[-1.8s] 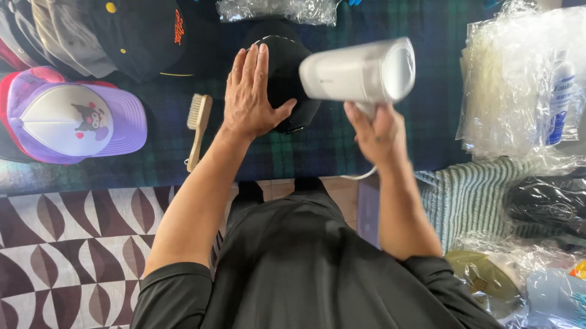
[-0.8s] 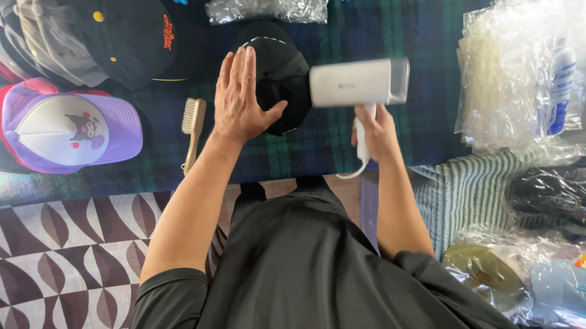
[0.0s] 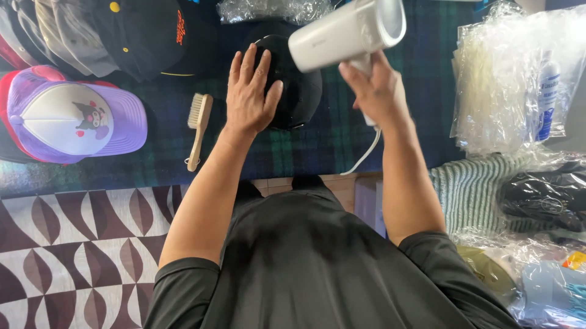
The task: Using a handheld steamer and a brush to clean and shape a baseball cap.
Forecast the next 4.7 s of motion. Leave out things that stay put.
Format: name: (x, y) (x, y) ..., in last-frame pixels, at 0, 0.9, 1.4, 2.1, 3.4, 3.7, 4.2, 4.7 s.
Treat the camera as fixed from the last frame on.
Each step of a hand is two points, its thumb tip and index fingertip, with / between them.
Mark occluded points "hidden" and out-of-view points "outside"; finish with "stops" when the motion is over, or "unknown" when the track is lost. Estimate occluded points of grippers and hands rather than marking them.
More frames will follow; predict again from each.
white handheld steamer: (348, 38) (326, 105) (325, 87) (341, 142) (365, 82) (356, 69) (356, 29) (342, 78)
left hand: (278, 81)/(268, 51) (267, 70)/(268, 52) (268, 69)/(270, 49) (268, 72)/(270, 49) (266, 73)/(267, 51) (267, 71)/(268, 49) (268, 73)/(270, 52) (345, 142)/(308, 87)
right hand: (343, 65)/(355, 43) (326, 141)/(340, 124) (323, 123)/(342, 107) (324, 162)/(328, 150) (359, 108)/(355, 118) (357, 85)/(355, 91) (360, 54)/(363, 49) (321, 127)/(333, 113)

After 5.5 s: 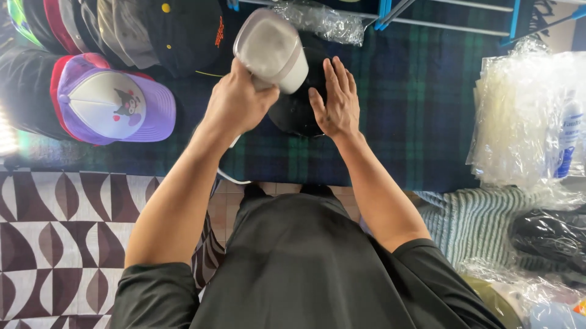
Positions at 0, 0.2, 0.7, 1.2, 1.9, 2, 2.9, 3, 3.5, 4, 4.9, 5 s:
white handheld steamer: (270, 53) (290, 29) (260, 22) (214, 94) (235, 141) (236, 141) (251, 162) (253, 163) (306, 113) (244, 155) (225, 131) (222, 133)
left hand: (274, 87)/(249, 65) (280, 55)/(257, 27) (260, 35)/(248, 30) (231, 120)/(225, 116) (258, 156)/(255, 157) (258, 155)/(255, 150) (280, 151)/(253, 124) (283, 153)/(257, 124) (284, 122)/(275, 112) (274, 149)/(256, 116) (249, 148)/(247, 153) (247, 149)/(245, 154)
right hand: (312, 89)/(327, 60) (311, 88)/(326, 61) (315, 82)/(327, 63) (318, 85)/(328, 63) (318, 82)/(328, 62) (319, 83)/(329, 63) (333, 82)/(333, 61) (334, 83)/(333, 63) (323, 88)/(334, 66) (328, 83)/(331, 63) stops

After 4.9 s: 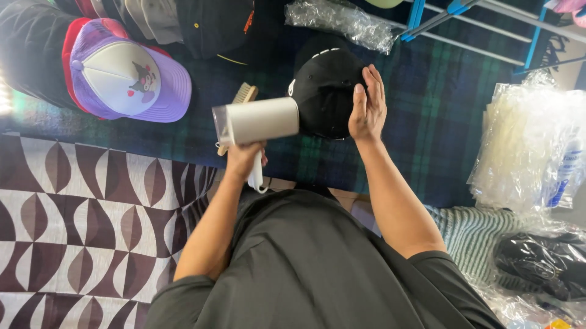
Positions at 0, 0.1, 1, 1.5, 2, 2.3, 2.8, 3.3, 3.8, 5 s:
white handheld steamer: (255, 123) (257, 126) outside (264, 120) (422, 148) (426, 127) (411, 122) (442, 125) stops
black Gucci baseball cap: (326, 90) (326, 90) (326, 90) (326, 90) (326, 90) (326, 90) (326, 90) (339, 91) (357, 88) (361, 68)
left hand: (265, 141)/(262, 146) (266, 143)/(263, 148) (287, 49)/(284, 40) (256, 137)/(251, 139) (401, 173)/(395, 151) (330, 172)/(330, 169) (272, 126)/(272, 123) (293, 70)/(293, 76) (311, 72)/(313, 73) (310, 132)/(318, 107)
right hand: (361, 87)/(364, 71) (361, 86)/(365, 69) (360, 86)/(362, 69) (366, 103)/(380, 87) (375, 176)/(402, 158) (388, 141)/(408, 135) (382, 139)/(408, 131) (371, 77)/(365, 76) (389, 84)/(383, 77) (397, 72)/(393, 70)

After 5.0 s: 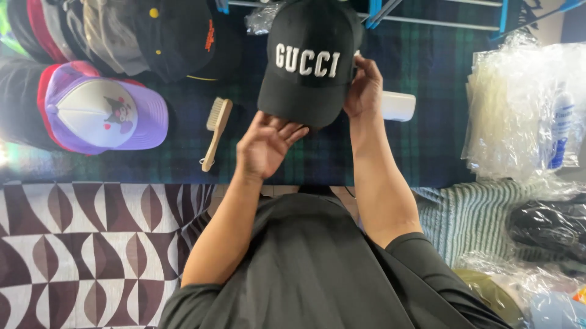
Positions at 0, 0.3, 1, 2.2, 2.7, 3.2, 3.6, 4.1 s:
white handheld steamer: (396, 106) (396, 106) (396, 106) (396, 106) (396, 106) (396, 106) (385, 108) (382, 107)
black Gucci baseball cap: (309, 60) (302, 60) (303, 90) (301, 108) (302, 111) (303, 104) stops
left hand: (274, 132)/(277, 106) (256, 105)/(264, 109) (276, 136)/(279, 145) (270, 56)/(282, 61) (257, 78)/(264, 67) (267, 77)/(269, 66) (245, 112)/(241, 105) (268, 144)/(269, 145)
right hand: (357, 59)/(354, 57) (345, 54)/(346, 44) (346, 127)/(349, 116) (339, 61)/(323, 66) (352, 76)/(338, 67) (343, 76)/(328, 72) (364, 112)/(375, 112) (362, 137)/(380, 122)

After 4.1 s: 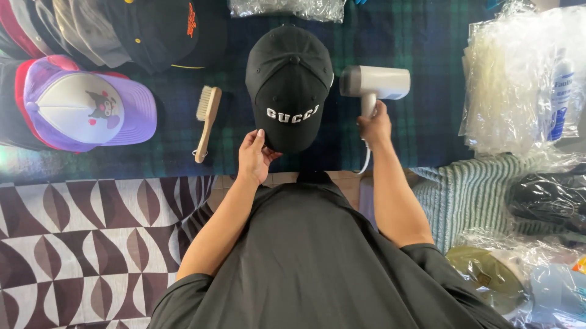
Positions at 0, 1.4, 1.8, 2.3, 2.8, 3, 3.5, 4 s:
white handheld steamer: (375, 85) (360, 43) outside (384, 23) (387, 25) (385, 66) (389, 64) (389, 56)
left hand: (260, 131)/(261, 132) (259, 131)/(261, 133) (257, 126)/(244, 118) (302, 91)/(265, 53) stops
right hand: (357, 119)/(374, 102) (362, 96)/(372, 75) (351, 50)/(357, 15) (383, 78)/(390, 55) (377, 57)/(381, 51) (370, 96)/(370, 94) (370, 92)/(367, 93) (367, 101)/(374, 85)

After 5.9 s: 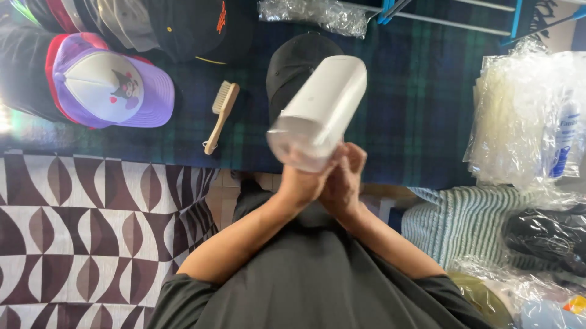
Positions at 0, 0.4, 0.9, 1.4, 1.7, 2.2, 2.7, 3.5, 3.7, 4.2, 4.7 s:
white handheld steamer: (319, 111) (246, 97) (269, 54) (297, 37) (287, 36) (334, 9) (272, 14) (319, 14) (335, 9) (342, 12) (237, 87)
left hand: (348, 161)/(328, 131) (260, 124)/(258, 130) (270, 92)/(246, 66) (286, 76)/(266, 61) (279, 74)/(254, 58) (298, 38)/(291, 16) (255, 33)/(250, 26) (293, 44)/(281, 20) (304, 35)/(299, 6) (318, 27)/(316, 11) (240, 116)/(236, 103)
right hand: (316, 171)/(336, 147) (316, 73)/(314, 55) (326, 61)/(325, 43) (329, 67)/(334, 40) (331, 59)/(324, 39) (341, 54)/(332, 58) (329, 48)/(325, 36) (338, 52)/(341, 32) (346, 50)/(345, 31) (356, 43)/(369, 26) (328, 43)/(329, 34)

